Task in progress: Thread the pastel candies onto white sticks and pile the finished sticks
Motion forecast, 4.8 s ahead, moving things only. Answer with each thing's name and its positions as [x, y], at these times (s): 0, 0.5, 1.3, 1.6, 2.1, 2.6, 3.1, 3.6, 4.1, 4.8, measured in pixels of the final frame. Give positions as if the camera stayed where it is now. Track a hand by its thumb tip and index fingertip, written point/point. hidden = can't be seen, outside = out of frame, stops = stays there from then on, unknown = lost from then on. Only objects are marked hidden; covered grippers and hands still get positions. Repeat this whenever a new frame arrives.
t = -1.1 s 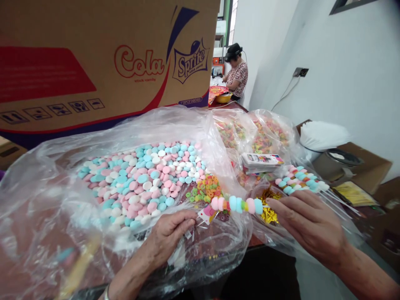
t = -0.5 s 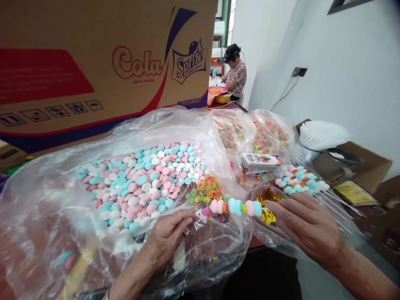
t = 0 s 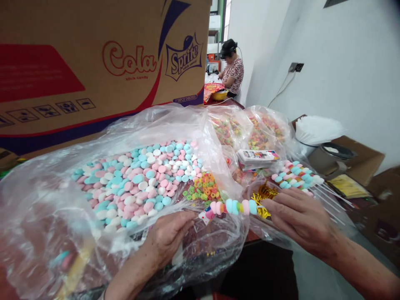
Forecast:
pastel candy skewer on white stick: [234, 208] [229, 215] [226, 218] [225, 219] [223, 220] [221, 225] [221, 223] [219, 230] [218, 232] [214, 241]
clear printed candy wrapper sleeve: [201, 217] [199, 221] [197, 226] [198, 227] [200, 229] [204, 237] [206, 234] [208, 242] [208, 241] [201, 254]
left hand: [191, 223]/[198, 218] [188, 221]/[195, 218] [184, 221]/[188, 227] [185, 225]/[188, 233] [190, 229]/[190, 238] [207, 245]/[208, 248] [211, 242]/[214, 238] [215, 251]/[217, 240] [220, 253]/[221, 237] [213, 293]/[211, 266]

